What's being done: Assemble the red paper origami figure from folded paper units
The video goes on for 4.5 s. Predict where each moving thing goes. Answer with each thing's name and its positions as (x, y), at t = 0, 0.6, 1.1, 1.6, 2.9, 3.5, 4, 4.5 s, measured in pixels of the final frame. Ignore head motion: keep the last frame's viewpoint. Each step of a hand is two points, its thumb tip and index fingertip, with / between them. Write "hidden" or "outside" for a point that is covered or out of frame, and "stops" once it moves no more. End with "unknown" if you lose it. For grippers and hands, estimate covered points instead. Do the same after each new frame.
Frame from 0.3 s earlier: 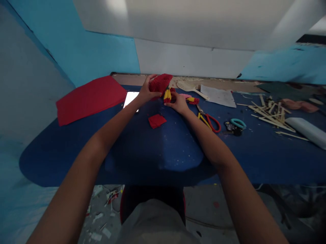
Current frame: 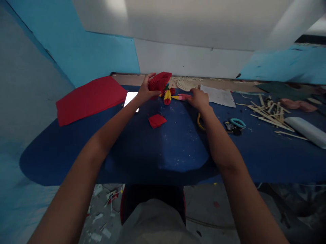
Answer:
red modular origami body: (159, 82) (178, 94) (173, 96) (171, 97) (167, 93) (169, 93) (167, 93) (170, 93)
left hand: (162, 92)/(158, 74) (173, 105)/(181, 89) (166, 103)/(177, 94) (160, 103)/(174, 97) (149, 82)/(149, 79) (163, 96)/(165, 93) (150, 87)/(154, 81) (171, 106)/(169, 84)
right hand: (183, 97)/(187, 93) (188, 77)/(181, 81) (177, 87)/(178, 86) (174, 88)/(175, 89) (183, 89)/(184, 86) (207, 97)/(207, 93) (203, 96)/(203, 94) (194, 94)/(193, 90)

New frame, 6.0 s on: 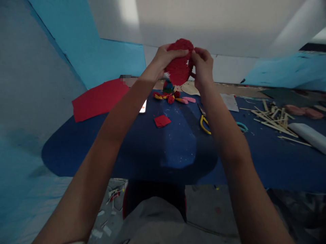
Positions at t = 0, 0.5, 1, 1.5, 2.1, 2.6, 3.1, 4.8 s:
red modular origami body: (179, 62) (158, 70) (153, 81) (152, 82) (152, 81) (153, 82) (157, 82) (172, 100)
yellow and red origami limb: (178, 95) (177, 94) (179, 92) (174, 98) (176, 97) (179, 102) (177, 102) hidden
left hand: (184, 51)/(185, 49) (157, 56)/(160, 56) (155, 68)/(154, 70) (155, 70)/(153, 72) (155, 71)/(153, 70) (155, 72)/(155, 73) (157, 70)/(158, 71) (159, 85)/(162, 92)
right hand: (192, 51)/(191, 50) (178, 90)/(180, 91) (175, 99)/(178, 93) (175, 93)/(178, 91) (174, 102)/(176, 100) (174, 111)/(175, 103) (175, 109)/(176, 97) (185, 95)/(183, 97)

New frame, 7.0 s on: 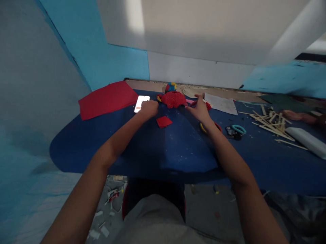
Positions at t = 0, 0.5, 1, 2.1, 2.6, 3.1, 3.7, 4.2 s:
small red paper piece: (164, 121) (164, 122) (167, 121) (173, 111) (174, 112) stops
left hand: (157, 111)/(156, 111) (162, 121)/(160, 120) (166, 119)/(166, 118) (175, 114)/(171, 112) (173, 112)/(174, 113) (174, 116)/(173, 117) (176, 109)/(176, 113) (175, 108)/(176, 111)
right hand: (182, 108)/(188, 97) (168, 123)/(168, 120) (169, 119)/(169, 119) (173, 114)/(175, 112) (174, 111)/(174, 111) (174, 111)/(175, 111) (178, 109)/(176, 106) (176, 113)/(175, 112)

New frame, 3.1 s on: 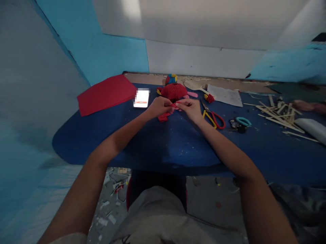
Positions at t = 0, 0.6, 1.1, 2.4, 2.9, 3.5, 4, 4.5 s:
left hand: (175, 109)/(173, 110) (177, 102)/(176, 106) (176, 101)/(177, 104) (176, 103)/(178, 102) (177, 102)/(177, 104) (176, 103)/(173, 105) (173, 104)/(174, 105) (170, 105)/(172, 109)

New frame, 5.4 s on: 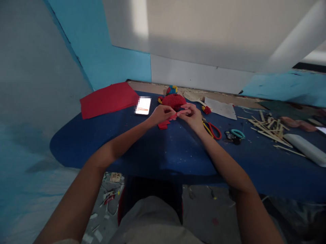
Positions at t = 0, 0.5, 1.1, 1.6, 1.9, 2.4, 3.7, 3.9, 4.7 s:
small red paper piece: (174, 116) (175, 115) (176, 112) (178, 110) (179, 112) (178, 114) (177, 115) (177, 117) (179, 111)
right hand: (177, 114)/(181, 108) (178, 117)/(175, 116) (179, 111)/(179, 112) (181, 110)/(181, 106) (180, 113)/(179, 112) (183, 110)/(180, 108) (179, 114)/(177, 115) (178, 115)/(177, 116) (181, 110)/(182, 111)

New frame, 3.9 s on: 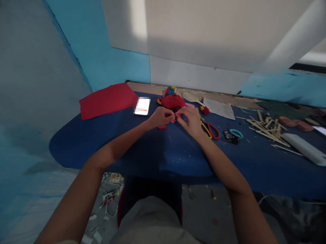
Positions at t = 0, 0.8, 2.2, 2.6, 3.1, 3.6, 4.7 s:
small red paper piece: (176, 117) (178, 111) (177, 115) (178, 114) (176, 116) stops
left hand: (173, 116)/(174, 121) (176, 110)/(176, 114) (176, 119)/(175, 116) (177, 117)/(175, 115) (174, 118)/(173, 119) (176, 117)/(173, 120) (176, 116)/(175, 117)
right hand: (176, 115)/(175, 116) (180, 110)/(180, 111) (176, 113)/(178, 113) (176, 114)/(182, 108) stops

